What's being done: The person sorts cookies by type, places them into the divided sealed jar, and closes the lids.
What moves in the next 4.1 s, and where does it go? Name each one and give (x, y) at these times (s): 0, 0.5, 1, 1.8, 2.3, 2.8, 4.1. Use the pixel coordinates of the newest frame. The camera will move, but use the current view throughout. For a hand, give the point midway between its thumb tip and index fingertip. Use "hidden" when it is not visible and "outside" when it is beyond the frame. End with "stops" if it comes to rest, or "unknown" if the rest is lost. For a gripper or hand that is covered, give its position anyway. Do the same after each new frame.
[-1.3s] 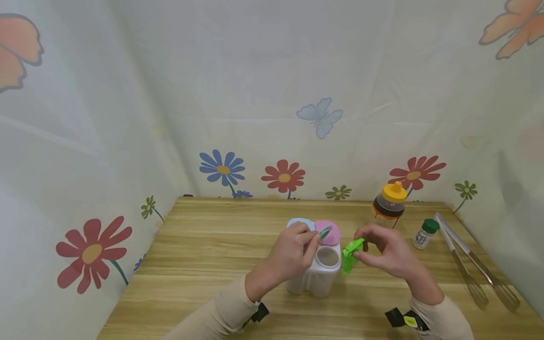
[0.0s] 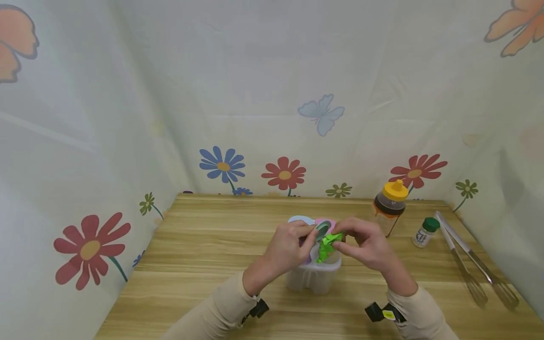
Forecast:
green wrapped cookie packet: (327, 246) (329, 249) (325, 255) (317, 278) stops
mint green jar lid: (322, 229) (322, 229) (322, 228) (322, 230) (322, 229) (325, 234) (330, 255)
left hand: (312, 233) (312, 233) (312, 234) (312, 235) (313, 235) (317, 237) (319, 258)
right hand: (328, 238) (330, 244) (324, 252) (326, 261) (326, 257) (326, 244) (325, 241)

